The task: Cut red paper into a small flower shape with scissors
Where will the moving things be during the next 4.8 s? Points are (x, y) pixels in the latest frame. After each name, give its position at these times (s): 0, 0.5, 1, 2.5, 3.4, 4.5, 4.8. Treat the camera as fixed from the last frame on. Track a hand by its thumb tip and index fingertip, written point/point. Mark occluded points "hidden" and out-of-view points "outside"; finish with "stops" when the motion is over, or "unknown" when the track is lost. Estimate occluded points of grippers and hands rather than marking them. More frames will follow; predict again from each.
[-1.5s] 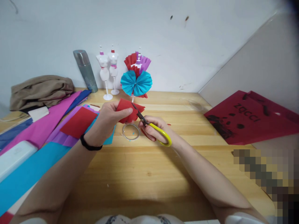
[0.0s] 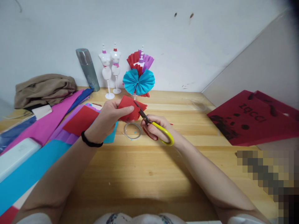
small folded red paper: (131, 109) (131, 108) (130, 110) (130, 112) (130, 111) (131, 114) (132, 115)
left hand: (138, 108)/(136, 111) (138, 109)/(133, 113) (138, 112)/(135, 115) (135, 114)/(133, 116) (139, 115)/(135, 117) (143, 117)/(137, 115) (145, 118)/(138, 116)
right hand: (145, 126)/(143, 128) (146, 127)/(142, 129) (146, 127)/(142, 129) (143, 133)/(142, 130) (145, 128)/(142, 129) stops

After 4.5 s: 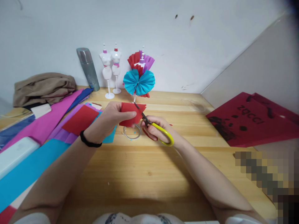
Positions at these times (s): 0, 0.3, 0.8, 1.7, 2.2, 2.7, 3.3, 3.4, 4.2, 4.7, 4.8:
small folded red paper: (131, 114) (132, 115) (132, 115) (132, 114) (131, 113) (130, 112) (130, 111) (129, 110) (126, 103) stops
left hand: (143, 117)/(137, 116) (145, 119)/(138, 117) (145, 119)/(138, 116) (143, 118)/(138, 116) (144, 117)/(139, 115) (142, 115)/(134, 116) (141, 114)/(134, 116) (141, 114)/(134, 116) (138, 102)/(132, 105) stops

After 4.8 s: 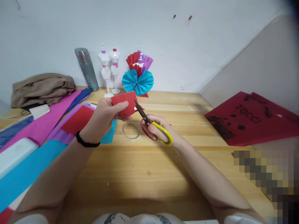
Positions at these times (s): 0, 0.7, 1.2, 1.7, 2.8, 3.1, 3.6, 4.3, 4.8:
small folded red paper: (125, 104) (125, 104) (125, 104) (126, 109) stops
left hand: (136, 103)/(131, 106) (136, 104)/(132, 107) (137, 103)/(132, 107) (137, 105)/(132, 112) (138, 105)/(130, 113) (137, 107)/(130, 113) (136, 108)/(133, 113) (134, 111)/(130, 114) (136, 111)/(130, 112)
right hand: (146, 125)/(142, 127) (147, 124)/(143, 126) (146, 124)/(143, 126) (145, 127)/(143, 129) (145, 127)/(143, 128) (147, 129)/(143, 129) stops

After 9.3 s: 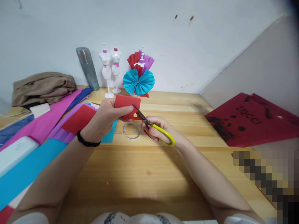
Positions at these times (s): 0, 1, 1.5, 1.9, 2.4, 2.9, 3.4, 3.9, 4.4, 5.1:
right hand: (144, 132)/(144, 130) (147, 131)/(144, 129) (148, 129)/(145, 130) stops

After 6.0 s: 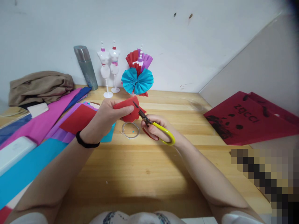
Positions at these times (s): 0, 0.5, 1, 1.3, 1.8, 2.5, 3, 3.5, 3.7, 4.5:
small folded red paper: (127, 109) (126, 109) (126, 108) (126, 107) (126, 106) (126, 104) (127, 102) (127, 102) (128, 102) (130, 104)
left hand: (140, 107)/(133, 113) (138, 108)/(133, 113) (138, 107)/(136, 106) (137, 106)/(137, 104) (136, 106)/(136, 104) (135, 105)/(132, 108) (138, 103)/(132, 109) (136, 104)/(132, 108) (136, 105)/(132, 111) (137, 106)/(131, 112)

